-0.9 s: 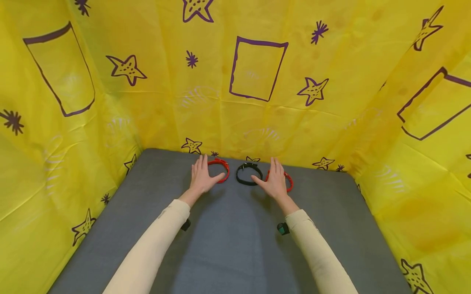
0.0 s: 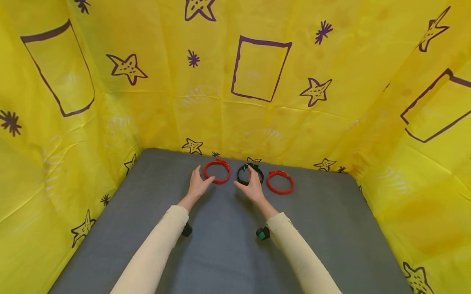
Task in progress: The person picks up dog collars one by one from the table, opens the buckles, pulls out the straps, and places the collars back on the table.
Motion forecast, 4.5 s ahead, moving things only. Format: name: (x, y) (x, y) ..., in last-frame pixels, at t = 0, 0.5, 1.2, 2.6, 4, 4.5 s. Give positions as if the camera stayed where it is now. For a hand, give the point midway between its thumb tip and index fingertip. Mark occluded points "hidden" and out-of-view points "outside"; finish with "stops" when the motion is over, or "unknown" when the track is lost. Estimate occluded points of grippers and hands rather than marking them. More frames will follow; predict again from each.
red dog collar: (218, 171) (218, 171) (217, 171) (222, 182) (243, 201) (247, 199)
left hand: (203, 171) (204, 172) (205, 172) (207, 184) (224, 205) (228, 200)
right hand: (239, 174) (228, 180) (223, 180) (231, 185) (253, 207) (257, 205)

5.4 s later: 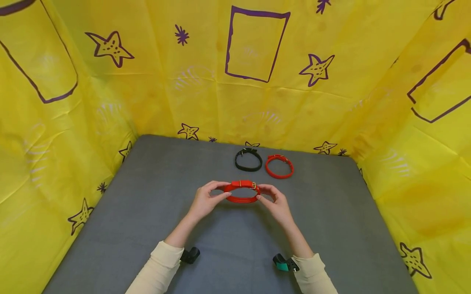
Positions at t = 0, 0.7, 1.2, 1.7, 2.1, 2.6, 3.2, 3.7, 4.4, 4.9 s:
left hand: (227, 191) (229, 194) (233, 191) (240, 194) (240, 194) (238, 194) stops
right hand: (255, 193) (249, 192) (250, 191) (246, 194) (246, 195) (247, 195) (241, 195) (240, 195) (242, 195) (244, 193)

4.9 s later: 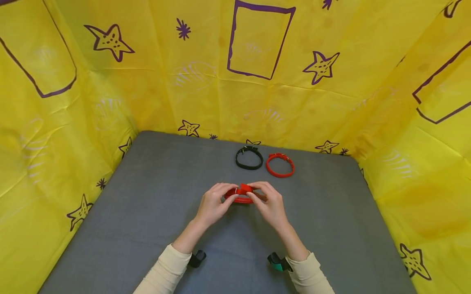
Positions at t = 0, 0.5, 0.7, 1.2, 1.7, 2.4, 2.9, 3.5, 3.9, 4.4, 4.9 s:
right hand: (245, 192) (245, 195) (245, 194) (244, 195) (241, 197) (239, 200) (239, 199) (241, 194) stops

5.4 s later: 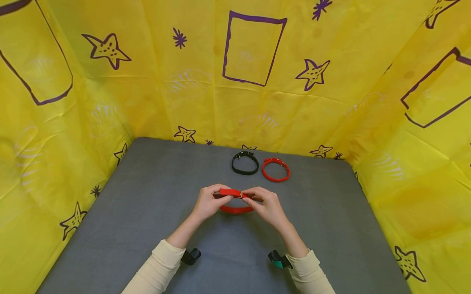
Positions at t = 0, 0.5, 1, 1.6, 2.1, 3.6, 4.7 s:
left hand: (229, 196) (229, 195) (228, 196) (235, 197) (234, 197) (233, 196) (218, 184)
right hand: (240, 199) (241, 199) (241, 200) (240, 200) (242, 199) (239, 198) (258, 187)

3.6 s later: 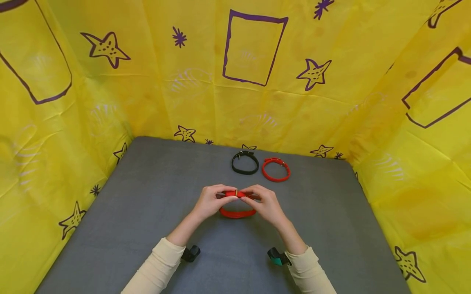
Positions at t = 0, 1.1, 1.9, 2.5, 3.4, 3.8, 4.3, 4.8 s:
red dog collar: (238, 205) (237, 209) (240, 206) (241, 199) (243, 195) stops
left hand: (233, 196) (218, 184) (203, 177) (196, 177) (194, 180) stops
right hand: (239, 198) (258, 187) (275, 184) (282, 187) stops

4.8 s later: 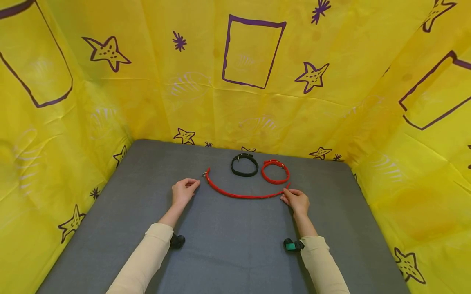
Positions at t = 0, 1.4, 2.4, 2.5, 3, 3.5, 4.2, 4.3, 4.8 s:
left hand: (194, 183) (212, 178) (229, 169) (229, 168) (231, 166) (231, 166) (230, 165) stops
right hand: (283, 191) (271, 181) (257, 173) (256, 173) (254, 170) stops

